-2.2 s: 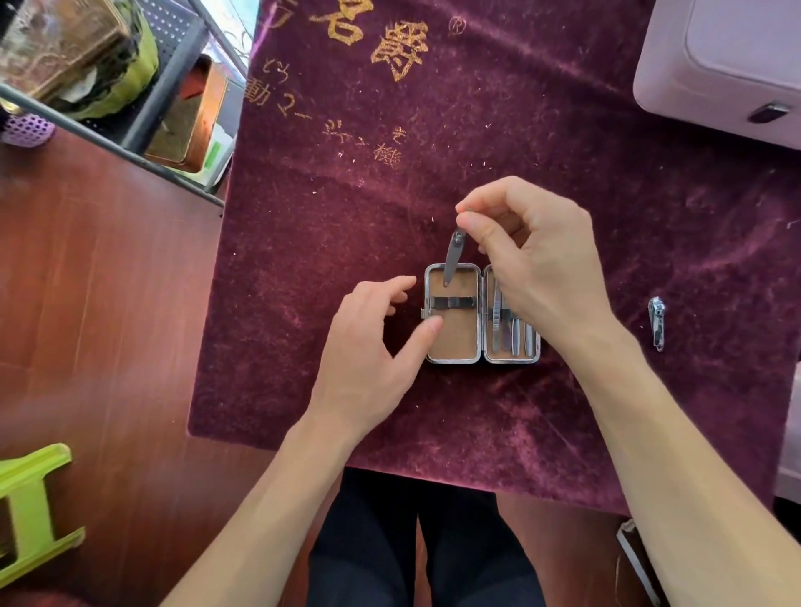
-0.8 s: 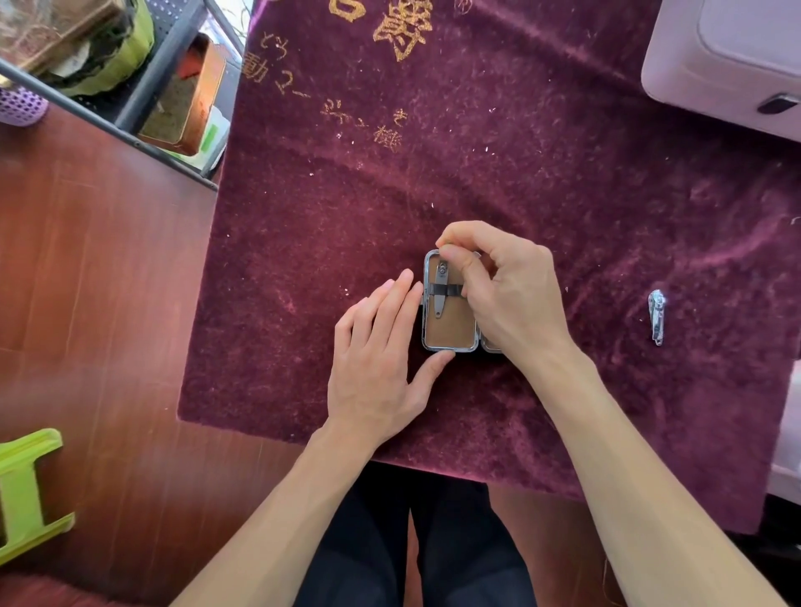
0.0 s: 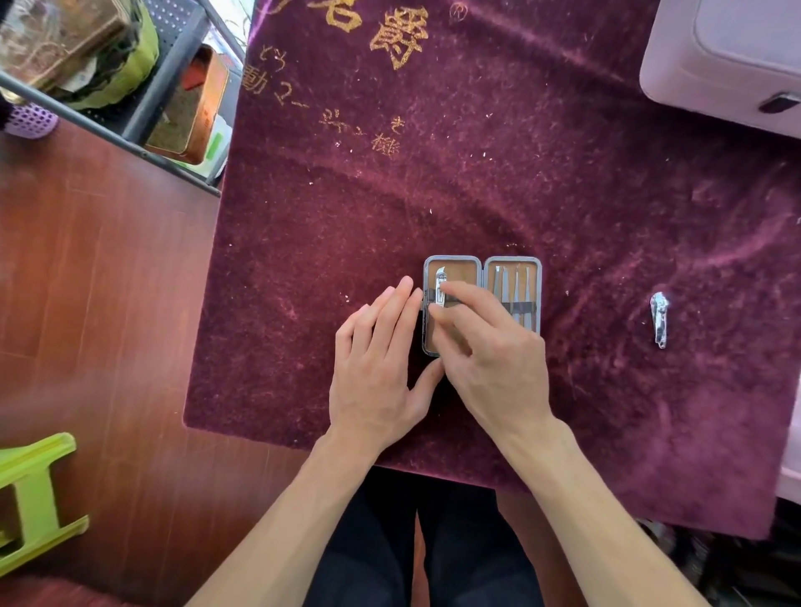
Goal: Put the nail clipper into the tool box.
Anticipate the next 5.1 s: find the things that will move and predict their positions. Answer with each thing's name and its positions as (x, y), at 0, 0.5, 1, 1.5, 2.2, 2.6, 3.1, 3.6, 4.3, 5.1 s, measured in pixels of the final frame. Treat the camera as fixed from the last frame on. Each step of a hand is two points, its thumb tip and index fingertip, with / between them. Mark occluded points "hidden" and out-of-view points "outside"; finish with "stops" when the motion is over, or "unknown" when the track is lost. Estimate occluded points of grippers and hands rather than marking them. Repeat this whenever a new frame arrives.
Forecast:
shiny silver nail clipper: (660, 319) (660, 319) (660, 319) (660, 319) (658, 313) (654, 316) (500, 302) (490, 311) (482, 254) (470, 276)
left hand: (434, 350)/(406, 292) (435, 348)/(405, 290) (436, 349)/(405, 290) (442, 355)/(410, 289) (436, 309)/(413, 274) (452, 286)/(453, 259) (484, 333)/(502, 336) (475, 339)/(493, 344) (470, 310)/(450, 262) (473, 351)/(454, 289)
right hand: (444, 319)/(442, 322) (446, 324)/(453, 310) (439, 312)/(445, 304) (446, 312)/(456, 296) (653, 313)/(665, 305) (660, 308)/(664, 306) (508, 306)/(525, 293) (502, 267)/(494, 267) (497, 210)/(490, 206) (483, 237)/(476, 236)

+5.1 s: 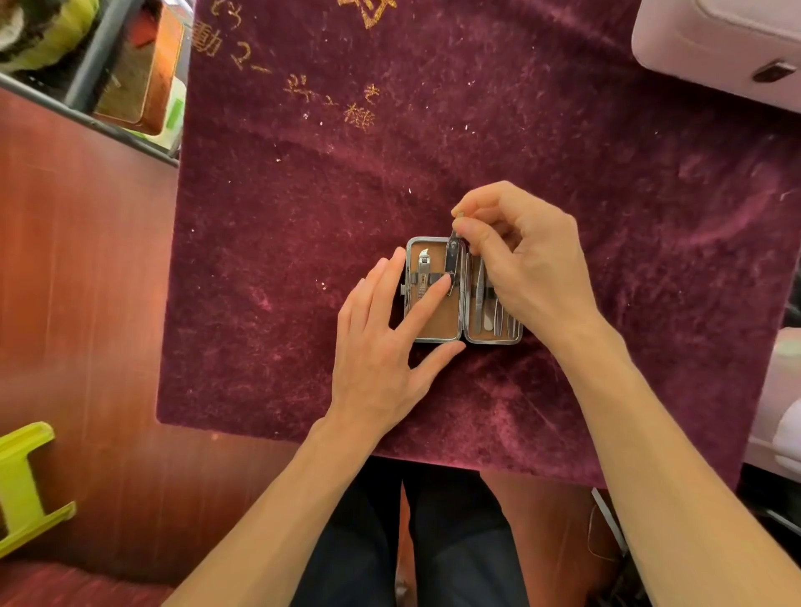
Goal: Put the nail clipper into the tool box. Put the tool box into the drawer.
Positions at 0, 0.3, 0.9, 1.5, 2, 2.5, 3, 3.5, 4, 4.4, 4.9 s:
small slanted silver nail clipper: (423, 273) (423, 273) (423, 273) (423, 273) (423, 273) (423, 273) (423, 273) (451, 276) hidden hidden hidden
shiny silver nail clipper: (452, 260) (450, 276) (451, 281) (450, 281) (451, 281) (451, 283) (451, 283) (461, 282) hidden hidden hidden
brown manicure tool box: (464, 290) (464, 290) (464, 290) (464, 290) (464, 290) (464, 290) (467, 291) (477, 291) (468, 294) (462, 274) (461, 273)
left hand: (455, 338)/(435, 274) (454, 337)/(439, 278) (454, 335)/(442, 279) (450, 334)/(424, 289) (446, 331)/(431, 289) (443, 341)/(408, 268) (406, 282)/(401, 260) (420, 283)/(440, 278) (446, 316)/(439, 227) (440, 290)/(443, 247) (438, 288)/(445, 248)
right hand: (465, 220)/(457, 218) (463, 237)/(455, 235) (461, 263)/(461, 263) (454, 298)/(463, 297) (448, 328)/(450, 291) (509, 315)/(515, 284) (533, 308)/(523, 287) (498, 316)/(517, 285) (481, 320)/(476, 277) (485, 290)/(478, 255) (483, 288)/(475, 255)

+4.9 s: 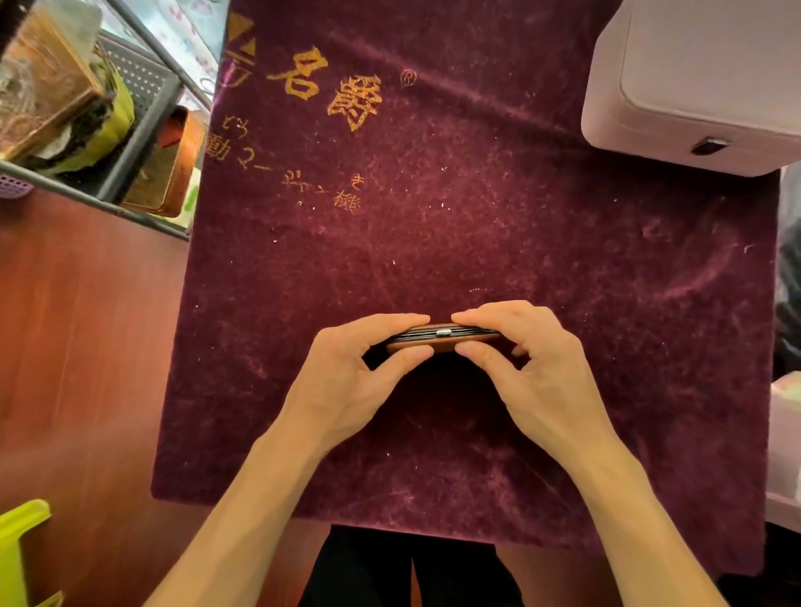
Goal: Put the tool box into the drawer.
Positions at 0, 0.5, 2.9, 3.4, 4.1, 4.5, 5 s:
left hand: (422, 352)/(427, 314) (422, 350)/(429, 316) outside outside outside outside outside

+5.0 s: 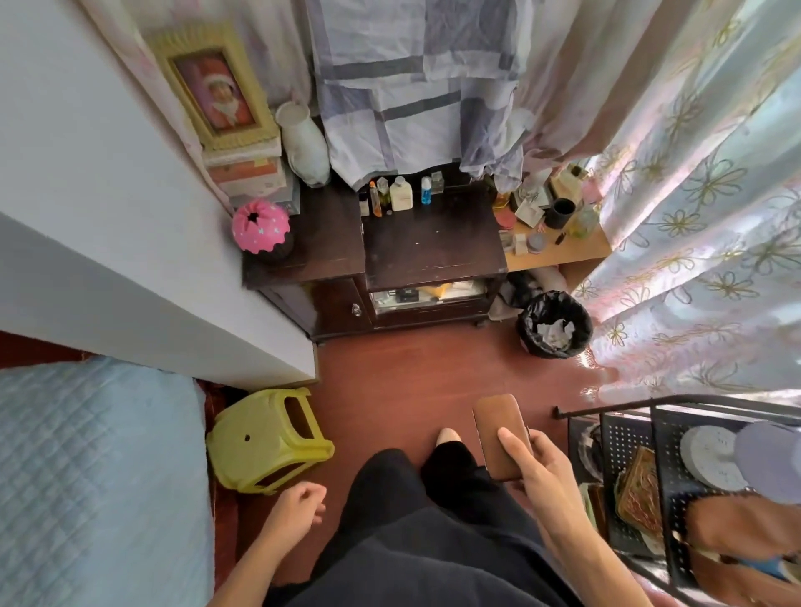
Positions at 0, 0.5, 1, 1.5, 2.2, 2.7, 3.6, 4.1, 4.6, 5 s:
brown manicure tool box: (503, 437) (500, 342) (484, 296) (472, 306) (455, 336) (455, 332) (460, 346) (438, 318) (437, 332) (436, 334)
dark wooden drawer: (429, 313) (429, 313) (429, 313) (429, 313) (429, 313) (434, 316) (434, 341) stops
left hand: (319, 495)/(325, 501) (314, 439)/(317, 453) (399, 322)/(404, 328) (421, 341)/(429, 339) (427, 330)/(424, 324) (425, 325)/(426, 323) (428, 349)/(430, 347) (416, 348)/(421, 346) (412, 349)/(422, 350) (399, 348)/(418, 352)
right hand: (500, 436)/(499, 441) (497, 336)/(495, 345) (482, 288)/(483, 298) (470, 305)/(468, 304) (450, 335)/(450, 333) (452, 333)/(453, 327) (454, 351)/(457, 340) (440, 320)/(436, 312) (435, 329)/(431, 326) (433, 329)/(432, 326)

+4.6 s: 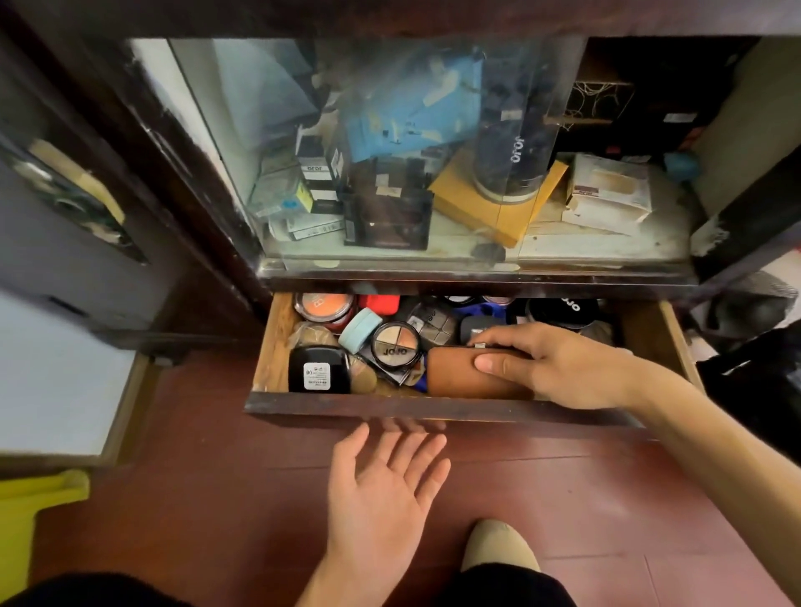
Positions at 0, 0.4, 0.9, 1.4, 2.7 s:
dark wooden drawer: (476, 412) (476, 412) (476, 412) (478, 413) (478, 320)
left hand: (378, 425)/(416, 425) (323, 413)/(403, 429) (272, 421)/(336, 431) (273, 413)/(336, 424) (295, 317)/(336, 342)
right hand: (476, 361)/(461, 347) (468, 358)/(466, 347) (594, 455)/(639, 442) (602, 441)/(649, 450) (591, 327)/(615, 342)

